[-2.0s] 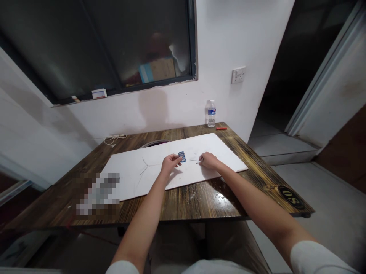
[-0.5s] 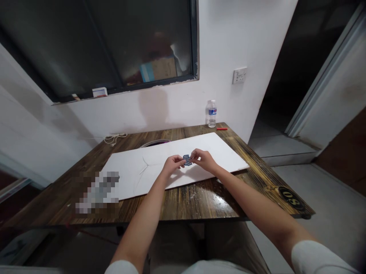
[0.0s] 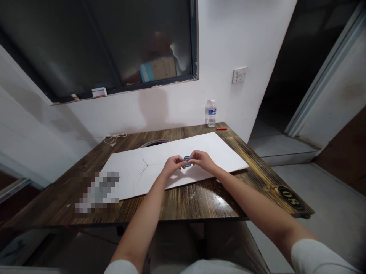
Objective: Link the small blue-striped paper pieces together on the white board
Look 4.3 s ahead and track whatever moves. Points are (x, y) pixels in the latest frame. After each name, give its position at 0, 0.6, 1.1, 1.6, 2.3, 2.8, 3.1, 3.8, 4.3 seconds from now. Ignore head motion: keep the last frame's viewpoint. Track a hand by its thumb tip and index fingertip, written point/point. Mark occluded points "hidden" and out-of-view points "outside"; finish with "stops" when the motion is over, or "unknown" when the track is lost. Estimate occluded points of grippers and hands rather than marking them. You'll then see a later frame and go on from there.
right hand: (188, 160)/(191, 160) (195, 161)/(193, 159) (196, 162)/(195, 163) (197, 161)/(193, 159) (190, 159)/(190, 157) (187, 162)/(188, 157) (196, 152)/(196, 148) (208, 155)/(205, 153) (208, 155)/(205, 153)

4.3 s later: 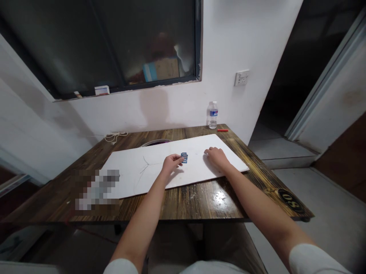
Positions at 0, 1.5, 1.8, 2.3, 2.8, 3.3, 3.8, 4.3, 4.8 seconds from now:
blue-striped paper piece: (205, 155) (188, 156) hidden hidden hidden hidden hidden hidden hidden
right hand: (209, 156)/(205, 154) (188, 161)/(187, 154) (189, 160)/(189, 151) (195, 162)/(195, 153) (196, 161)/(195, 161) (198, 163)/(197, 160) stops

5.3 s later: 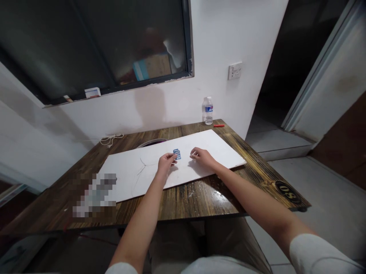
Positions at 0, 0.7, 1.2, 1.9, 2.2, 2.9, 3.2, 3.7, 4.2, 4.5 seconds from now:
bunch of blue-striped paper pieces: (177, 155) (177, 154) (179, 155) (182, 157) (183, 158) (184, 158) (179, 155) (176, 155) stops
blue-striped paper piece: (193, 155) (189, 156) (184, 153) (184, 154) hidden hidden hidden hidden hidden hidden
left hand: (178, 154)/(176, 156) (179, 155)/(177, 156) (181, 155)/(178, 156) (183, 158)/(181, 159) (184, 159)/(181, 160) (185, 160)/(182, 160) (180, 156)/(177, 157) (177, 155)/(174, 156) stops
right hand: (191, 156)/(191, 156) (188, 157)/(190, 155) (186, 157)/(181, 153) (186, 158)/(180, 154) (185, 159)/(185, 145) (185, 160)/(185, 157) (188, 161)/(186, 154) (190, 153)/(188, 151) (187, 153)/(186, 146) (189, 153)/(188, 153)

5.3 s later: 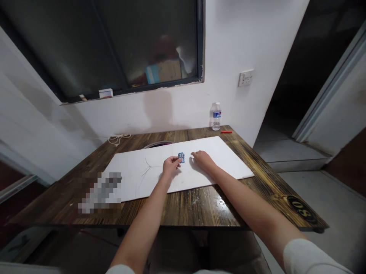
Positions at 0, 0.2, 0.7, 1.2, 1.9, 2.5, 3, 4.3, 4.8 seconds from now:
bunch of blue-striped paper pieces: (181, 158) (181, 157) (181, 157) (181, 157) (185, 158) (186, 159) stops
left hand: (183, 159)/(180, 159) (183, 159)/(180, 159) (183, 158)/(180, 159) (183, 158)/(180, 159) (187, 161)/(185, 161) (188, 162)/(187, 164) (190, 164)/(186, 168) (190, 162)/(188, 164) (189, 161)/(188, 163)
right hand: (194, 158)/(193, 156) (193, 159)/(193, 157) (196, 158)/(193, 156) (187, 155)/(186, 151) (185, 160)/(186, 158) (186, 162)/(191, 162) (189, 163)/(192, 164) (188, 162)/(194, 163) (188, 162)/(191, 158)

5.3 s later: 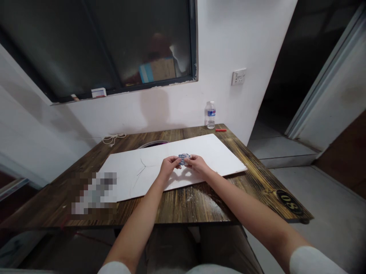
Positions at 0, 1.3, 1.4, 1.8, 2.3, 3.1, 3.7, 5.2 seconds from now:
left hand: (183, 159)/(182, 161) (183, 167)/(184, 163) (182, 168)/(184, 162) (183, 167)/(185, 164) (182, 167)/(183, 166) (186, 170)/(186, 166) (186, 168)/(186, 165) (176, 161)/(175, 157)
right hand: (185, 159)/(190, 160) (185, 166)/(182, 166) (185, 167)/(183, 166) (185, 167)/(185, 166) (185, 169)/(185, 168) (183, 170)/(186, 166) (183, 169)/(186, 165) (188, 160)/(185, 156)

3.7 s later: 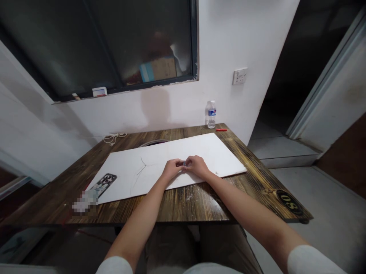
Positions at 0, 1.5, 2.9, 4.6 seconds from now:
left hand: (186, 167)/(186, 164) (176, 160)/(175, 156) (179, 165)/(177, 168) unknown
right hand: (183, 168)/(186, 164) (188, 159)/(185, 155) (188, 165)/(186, 165) (191, 168)/(188, 169)

